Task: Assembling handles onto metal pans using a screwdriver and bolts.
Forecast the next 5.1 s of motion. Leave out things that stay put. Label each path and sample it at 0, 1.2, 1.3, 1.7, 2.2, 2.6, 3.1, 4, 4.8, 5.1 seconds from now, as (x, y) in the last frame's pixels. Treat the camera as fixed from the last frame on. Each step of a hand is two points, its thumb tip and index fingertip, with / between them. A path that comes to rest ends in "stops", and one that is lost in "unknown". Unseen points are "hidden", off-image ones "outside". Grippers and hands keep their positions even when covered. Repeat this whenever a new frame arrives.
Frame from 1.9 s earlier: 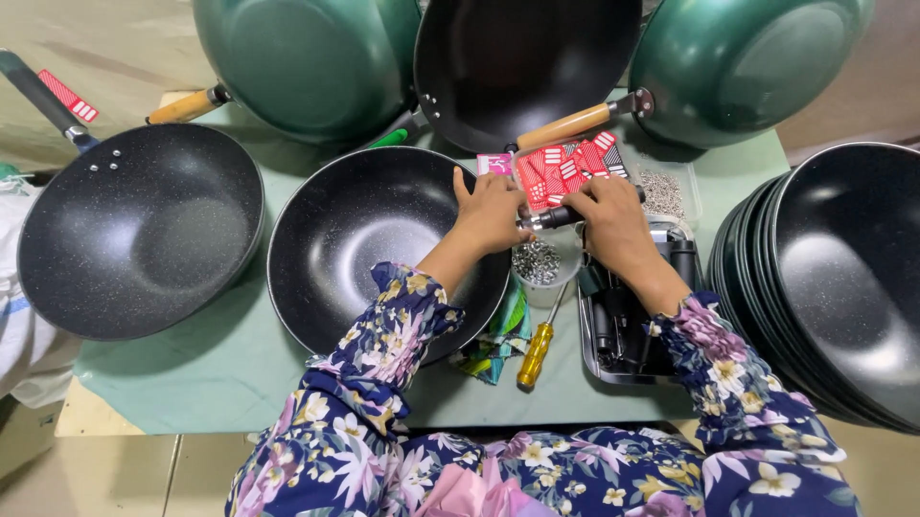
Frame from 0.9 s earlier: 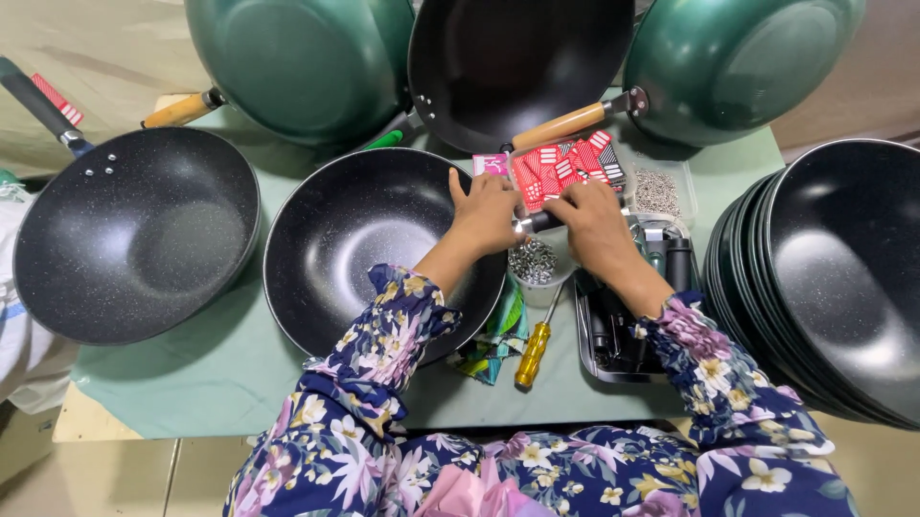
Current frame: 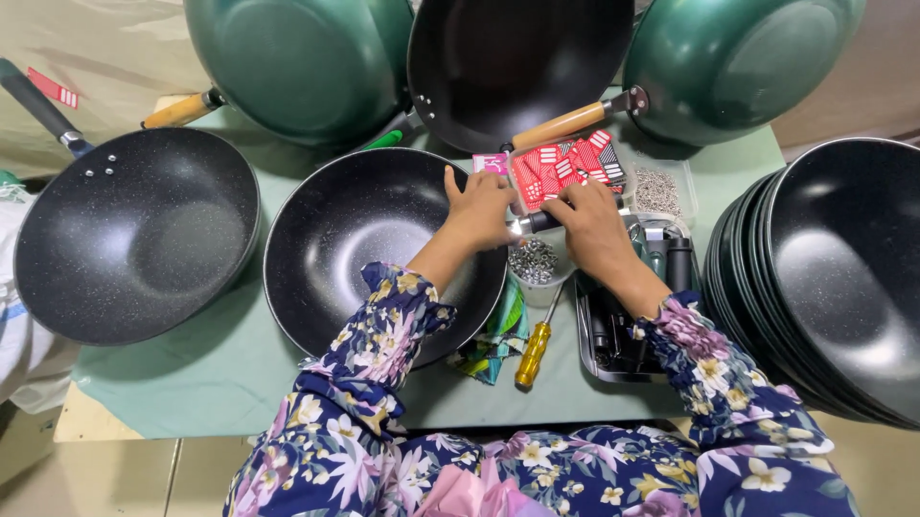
black pan handle grip: (553, 218) (564, 214) (556, 217) (564, 214) (553, 218) (563, 213) (557, 216) (567, 218) (566, 221) (576, 216)
right hand: (568, 210)/(548, 207) (578, 210)/(559, 201) (573, 212)/(552, 204) (578, 212)/(558, 202) (568, 213)/(547, 206) (578, 216)/(558, 201) (573, 207)/(552, 204) (576, 230)/(573, 205) (577, 234)/(573, 207) (590, 225)/(586, 199)

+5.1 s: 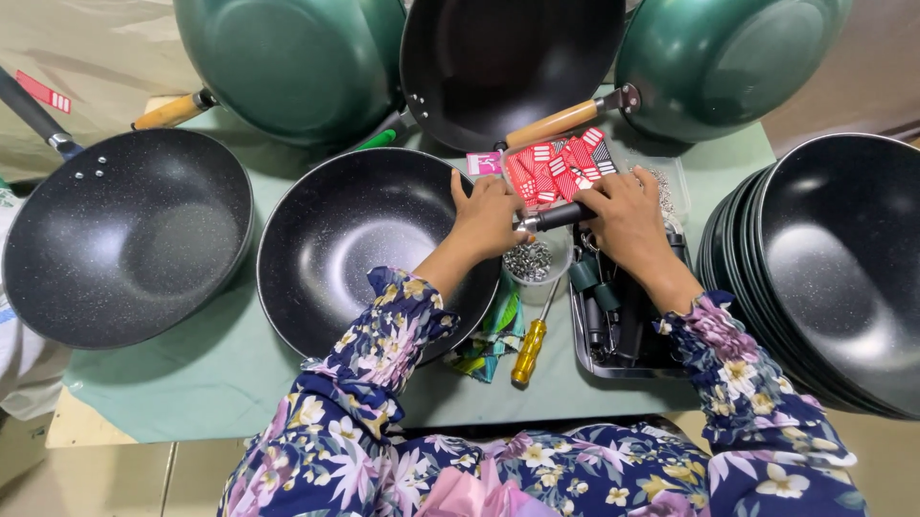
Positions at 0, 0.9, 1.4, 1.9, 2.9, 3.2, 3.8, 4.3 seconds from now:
right hand: (584, 223)/(579, 197) (586, 222)/(581, 198) (586, 224)/(579, 198) (574, 230)/(568, 203) (575, 232)/(574, 202) (599, 215)/(598, 193) (589, 257)/(585, 242) (585, 296)/(573, 259)

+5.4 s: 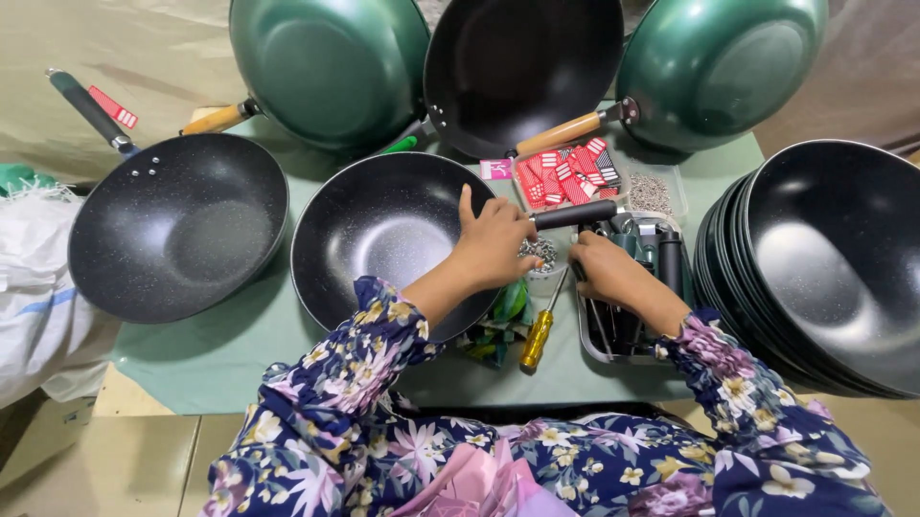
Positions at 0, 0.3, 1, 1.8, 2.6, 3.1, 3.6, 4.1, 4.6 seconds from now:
dark green handle end cap: (579, 267) (586, 263) (518, 207) (502, 223) (495, 211) (447, 162) (426, 151) (395, 142) (426, 174)
long metal eye bolt: (598, 322) (595, 309) (540, 270) (469, 219) (460, 175) (479, 192) (473, 188) (460, 186) (487, 166)
left hand: (537, 262)/(532, 243) (531, 273)/(522, 261) (519, 243)/(530, 244) (481, 237)/(486, 198) (509, 224)/(404, 154) (454, 160)/(430, 133) (422, 140)/(415, 128) (377, 130)/(382, 124) (431, 153)/(440, 132)
right hand: (583, 287)/(575, 264) (581, 279)/(578, 255) (507, 222)/(526, 191) (527, 220)/(519, 208) (515, 218)/(511, 209) (518, 224)/(513, 216) (514, 222)/(510, 214) (513, 225)/(510, 215) (537, 206)/(533, 197)

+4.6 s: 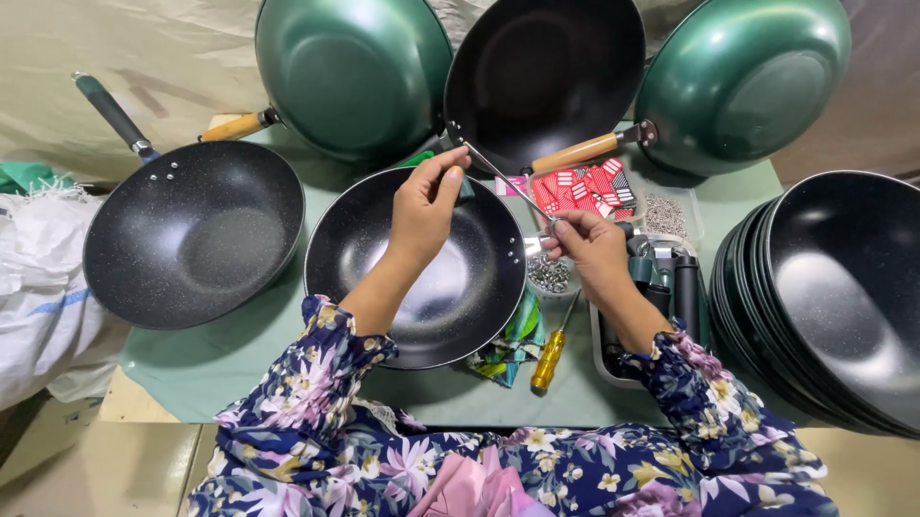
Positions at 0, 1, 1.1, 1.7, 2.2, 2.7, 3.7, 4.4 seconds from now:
dark green handle end cap: (448, 188) (492, 239) (493, 240) (464, 208) (481, 192) (483, 191) (436, 172) (483, 197)
long metal eye bolt: (509, 182) (553, 204) (554, 205) (529, 198) (511, 211) (509, 201) (492, 208) (491, 200)
left hand: (456, 168)/(465, 147) (487, 223)/(497, 214) (488, 223)/(500, 214) (456, 196)/(464, 180) (474, 176)/(488, 150) (477, 177)/(488, 147) (417, 156)/(427, 150) (508, 204)/(471, 154)
right hand: (556, 224)/(552, 214) (613, 188)/(619, 172) (612, 189)/(617, 171) (595, 208)/(591, 191) (533, 251)/(526, 243) (532, 248)/(525, 241) (544, 239)/(539, 231) (537, 240)/(531, 233)

